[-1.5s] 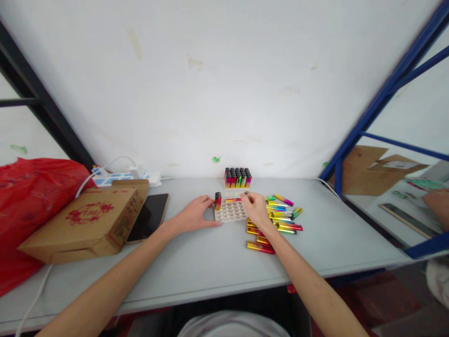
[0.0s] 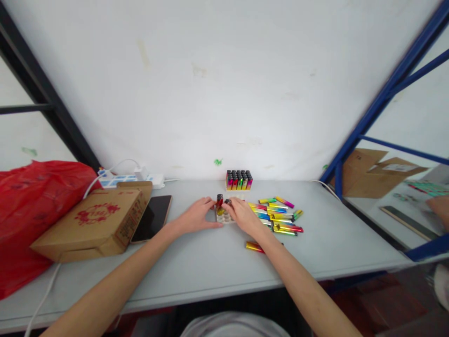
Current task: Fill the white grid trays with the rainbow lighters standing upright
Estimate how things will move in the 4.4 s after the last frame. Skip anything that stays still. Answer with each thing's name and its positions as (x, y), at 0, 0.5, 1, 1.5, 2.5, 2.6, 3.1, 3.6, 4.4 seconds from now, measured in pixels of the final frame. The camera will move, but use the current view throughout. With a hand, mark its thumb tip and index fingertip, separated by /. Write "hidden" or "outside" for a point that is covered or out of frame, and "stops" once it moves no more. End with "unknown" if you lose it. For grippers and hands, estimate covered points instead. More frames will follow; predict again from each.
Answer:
green and gold lighter: (297, 215) (297, 215) (297, 215) (287, 207) (263, 190) (247, 189) (245, 202) (238, 208) (221, 210)
right hand: (222, 205)/(226, 209) (223, 206)/(226, 208) (220, 210)/(224, 208) (282, 197)/(275, 197) (253, 185)/(257, 195) (239, 186)/(248, 198) (236, 198)/(241, 208) (227, 204)/(234, 214) (219, 216)/(227, 218)

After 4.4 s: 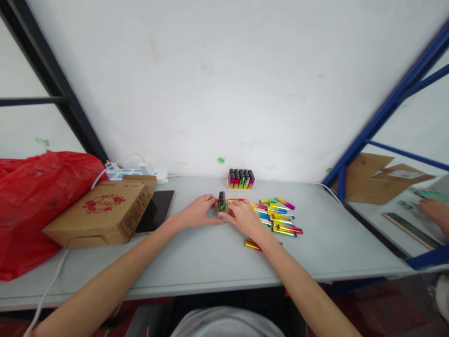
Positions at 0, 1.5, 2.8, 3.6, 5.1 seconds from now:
green and gold lighter: (269, 201) (249, 200) (237, 207) (222, 209) (217, 209)
purple and gold lighter: (286, 203) (286, 203) (286, 203) (286, 203) (256, 184)
right hand: (220, 213)/(228, 216) (244, 193)/(246, 204) (232, 203)/(237, 210) (221, 214)/(226, 212) (255, 174)/(251, 178)

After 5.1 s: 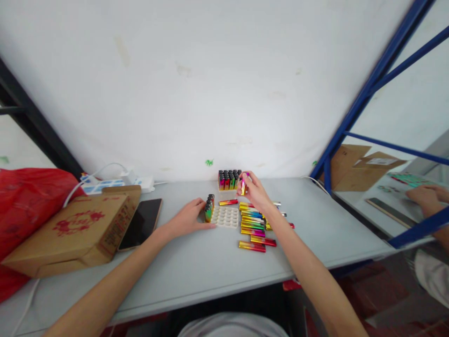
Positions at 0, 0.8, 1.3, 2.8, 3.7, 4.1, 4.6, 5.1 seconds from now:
purple and gold lighter: (244, 184) (237, 201) (226, 204) (217, 199) stops
red and gold lighter: (229, 202) (229, 202) hidden (235, 189) (238, 199) (233, 195) (219, 204) (217, 205)
right hand: (243, 175)/(240, 179) (228, 198)/(235, 208) (223, 200)/(228, 209) (237, 187)/(236, 188) (230, 195)/(237, 206) (229, 193)/(229, 200) (217, 206)/(221, 210) (228, 204)/(229, 208)

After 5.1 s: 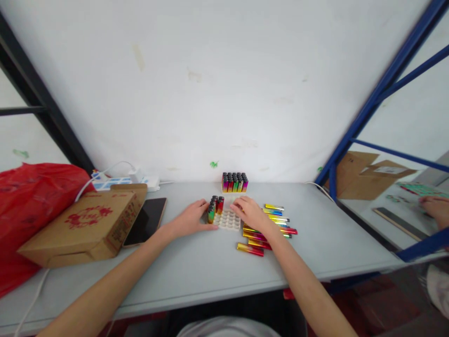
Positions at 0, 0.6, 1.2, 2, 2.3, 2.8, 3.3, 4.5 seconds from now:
silver and gold lighter: (274, 207) (274, 207) (272, 189) (238, 203) (236, 202) (227, 207) (220, 212) (220, 209)
silver and gold lighter: (280, 219) (280, 219) (280, 219) (280, 219) (280, 219) (280, 219) (280, 219) (241, 187)
right hand: (231, 206)/(232, 210) (278, 205)/(275, 204) (277, 185)/(275, 183) (231, 200)/(237, 211) (228, 199)/(234, 209) (221, 207)/(227, 214) (220, 212)/(226, 215) (237, 182)/(238, 188)

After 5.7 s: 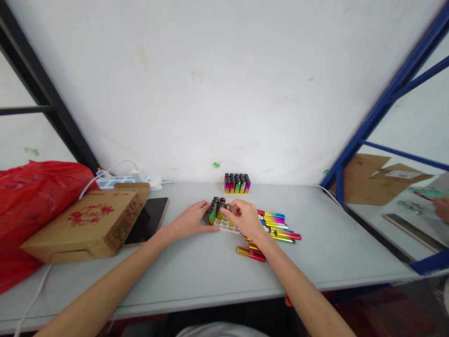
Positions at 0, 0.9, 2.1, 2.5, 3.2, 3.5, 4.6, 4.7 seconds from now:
silver and gold lighter: (231, 215) (219, 216) (220, 215) (220, 215) (220, 215) hidden hidden hidden
blue and gold lighter: (275, 214) (275, 214) (278, 194) (254, 197) (238, 205) (224, 217) (217, 217) (217, 217)
right hand: (222, 209)/(230, 214) (213, 221)/(222, 219) (277, 187)/(274, 188) (245, 191)/(251, 204) (233, 205)/(237, 214) (223, 214)/(231, 224) (256, 207)/(255, 211) (268, 210)/(266, 211)

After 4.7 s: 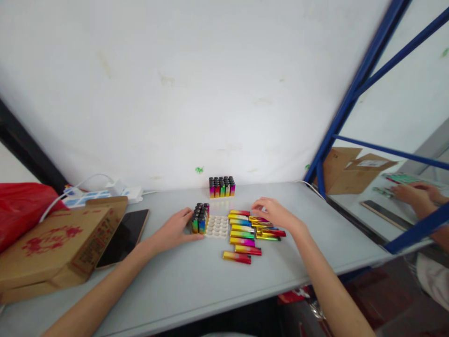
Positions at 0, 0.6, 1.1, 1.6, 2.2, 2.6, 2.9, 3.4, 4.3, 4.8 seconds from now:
purple and gold lighter: hidden (264, 207) (272, 208) (265, 184) (224, 207) (228, 206) (230, 207) (219, 211) (213, 214) (213, 214)
right hand: (253, 211)/(252, 212) (269, 202)/(269, 203) (274, 214)/(271, 209) (269, 181)/(269, 175) (218, 202)/(218, 200) (218, 203)/(227, 215) (221, 203)/(228, 214) (214, 208)/(221, 216) (238, 204)/(235, 201) (242, 210)/(242, 206)

